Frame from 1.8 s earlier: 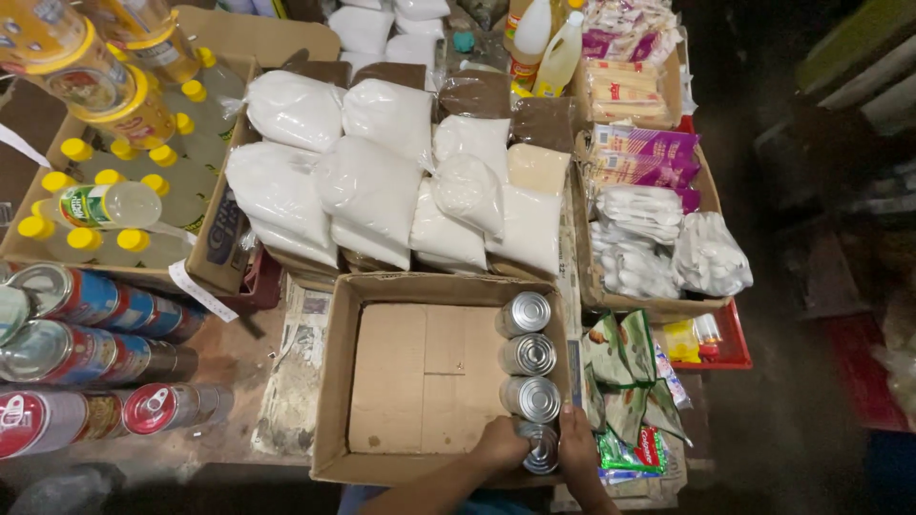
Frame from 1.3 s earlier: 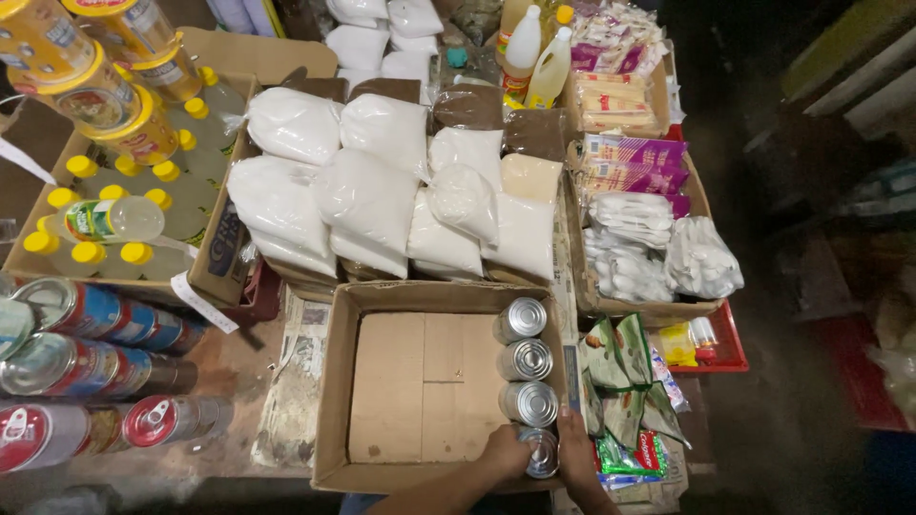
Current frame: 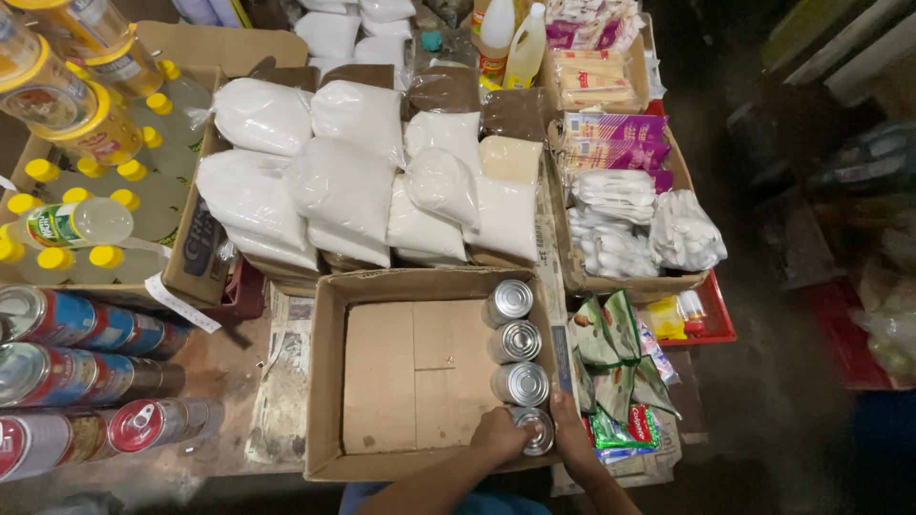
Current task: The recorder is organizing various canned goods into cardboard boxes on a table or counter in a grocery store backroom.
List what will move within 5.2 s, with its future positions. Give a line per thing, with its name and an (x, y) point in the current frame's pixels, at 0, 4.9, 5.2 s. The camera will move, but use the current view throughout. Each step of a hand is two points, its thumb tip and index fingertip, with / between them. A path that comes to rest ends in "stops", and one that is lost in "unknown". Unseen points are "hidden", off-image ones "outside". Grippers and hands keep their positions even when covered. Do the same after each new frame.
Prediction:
silver-topped can with pale blue label: (531, 431) (277, 417) (277, 417)
short silver-topped can: hidden (262, 409) (193, 426)
left hand: (539, 428)/(515, 424) (291, 432)/(268, 377) (269, 457)/(264, 418)

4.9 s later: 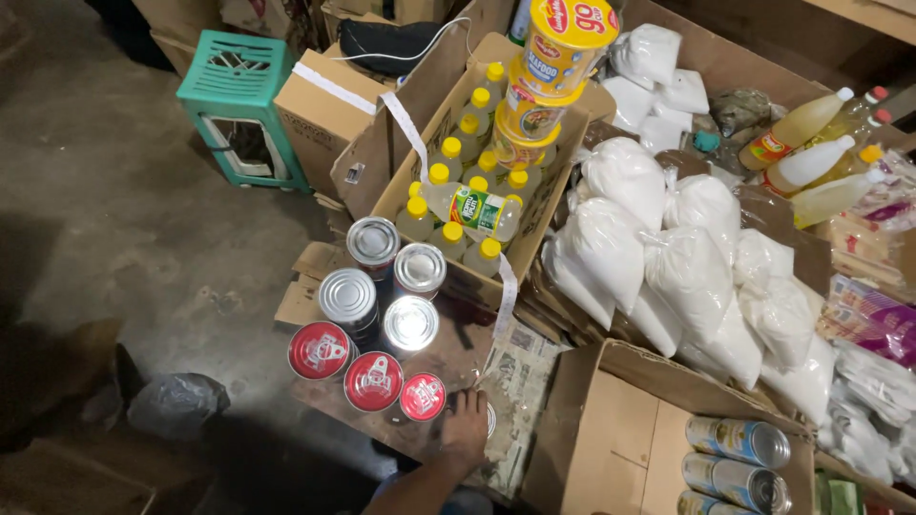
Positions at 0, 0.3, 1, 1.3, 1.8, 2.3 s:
blue and red Alaska milk can: (411, 325) (411, 325) (424, 314) (448, 317) (516, 395) (552, 460)
left hand: (479, 447)/(480, 388) (512, 478)/(503, 435) (392, 351)/(386, 294) (411, 340)/(406, 298) (501, 419)/(497, 353) (551, 495)/(556, 423)

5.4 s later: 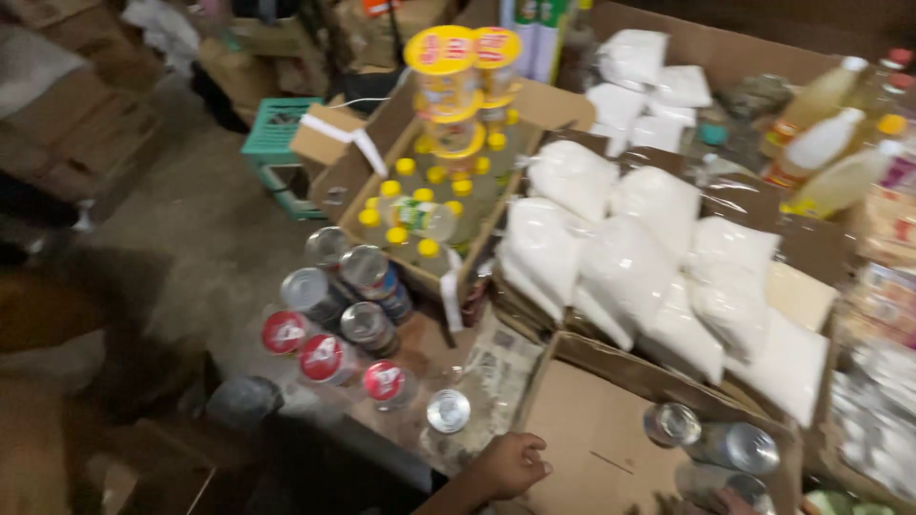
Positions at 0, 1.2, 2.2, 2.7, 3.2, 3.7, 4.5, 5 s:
blue and red Alaska milk can: (366, 325) (389, 327) (465, 399) (468, 427) (474, 432) (509, 466) (517, 467) (556, 510)
left hand: (549, 471)/(542, 449) (431, 378)/(424, 373) (430, 372)/(464, 385) (433, 405)/(464, 418) (427, 457)/(459, 397) (473, 500)/(496, 398) (486, 475)/(511, 436) outside/(571, 487)
right hand: (685, 507)/(708, 483) (394, 323)/(395, 308) (484, 413)/(482, 380) (506, 420)/(496, 406) (527, 430)/(507, 410) (547, 447)/(509, 433) (558, 475)/(570, 427) (582, 509)/(580, 480)

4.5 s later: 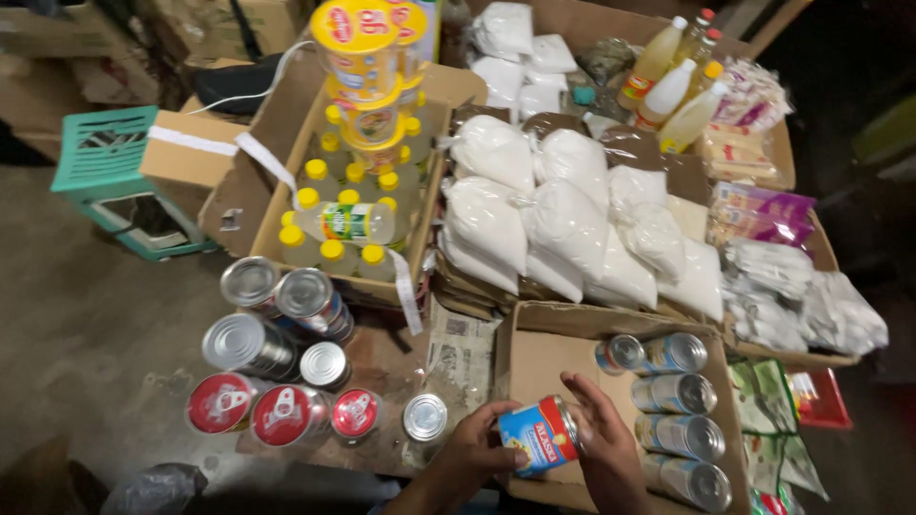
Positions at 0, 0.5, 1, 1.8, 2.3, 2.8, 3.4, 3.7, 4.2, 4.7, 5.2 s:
blue and red Alaska milk can: (540, 436) (587, 458) (637, 463) (625, 372) (653, 361) (659, 348) (650, 350) stops
left hand: (521, 456)/(523, 410) (584, 489)/(582, 435) (635, 479)/(614, 418) (624, 385)/(601, 355) (648, 378)/(628, 344) (646, 369)/(635, 329) (643, 372)/(622, 337) (604, 361)/(603, 344) (592, 343)/(609, 355) (576, 401)/(572, 406) (455, 376)/(451, 359)
right hand: (583, 430)/(573, 382) (598, 450)/(584, 425) (631, 443)/(609, 438) (686, 424)/(691, 394) (703, 466)/(708, 451) (692, 464)/(700, 448) (684, 459)/(702, 452) (685, 467)/(705, 451) (681, 477)/(704, 452) (673, 418)/(684, 401) (501, 379)/(502, 360)

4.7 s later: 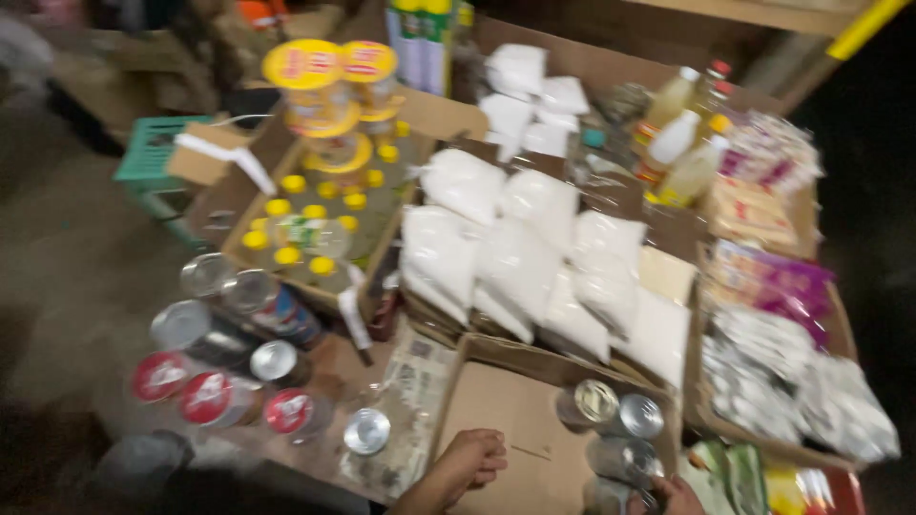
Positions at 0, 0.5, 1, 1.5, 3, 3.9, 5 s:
blue and red Alaska milk can: (255, 295) (255, 295) (255, 295) (264, 300) (342, 418) (368, 468) (575, 456)
left hand: (503, 441)/(496, 446) (384, 393)/(389, 377) (277, 339)/(269, 318) (268, 327)/(262, 309) (325, 377)/(366, 391) (367, 435)/(388, 452) (564, 464)/(564, 463)
right hand: (634, 487)/(649, 471) (430, 405)/(437, 386) (271, 340)/(289, 293) (268, 317)/(263, 269) (429, 380)/(417, 375) (405, 476)/(389, 461) outside

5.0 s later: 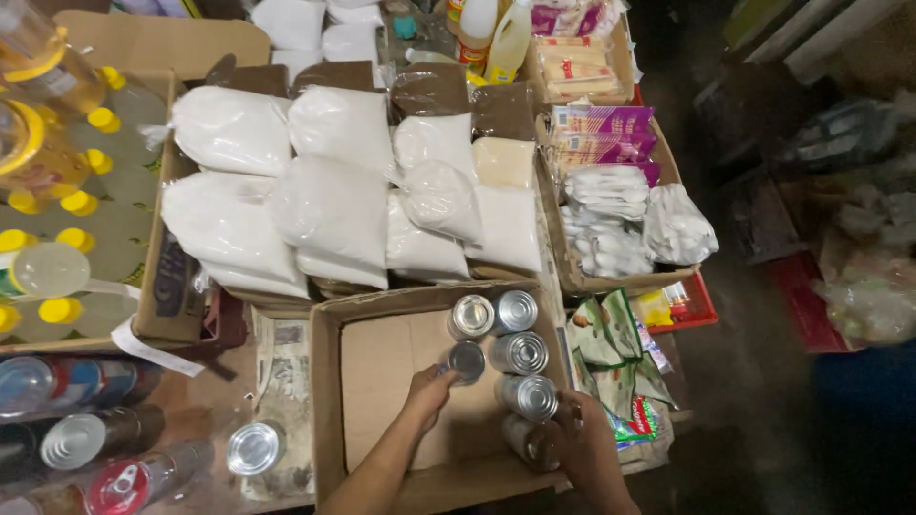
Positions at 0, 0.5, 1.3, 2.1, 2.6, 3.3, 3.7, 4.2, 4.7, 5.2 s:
blue and red Alaska milk can: (43, 386) (43, 386) (43, 386) (43, 386) (47, 361) (106, 357) (194, 390) (164, 512) (218, 508) (400, 450)
left hand: (458, 374)/(460, 371) (466, 361)/(460, 352) (425, 391)/(426, 373) (199, 455)/(192, 428) (207, 463)/(207, 446) (222, 463)/(227, 440) (182, 462)/(176, 433) (122, 469)/(191, 449) (166, 486)/(265, 456) (380, 441)/(398, 407)
right hand: (549, 423)/(565, 390) (540, 447)/(559, 405) (553, 410)/(572, 384) (225, 420)/(228, 394) (42, 347)/(57, 356) (134, 349)/(129, 336) (233, 381)/(216, 367) (204, 505)/(180, 477) outside/(263, 494) (416, 491)/(435, 417)

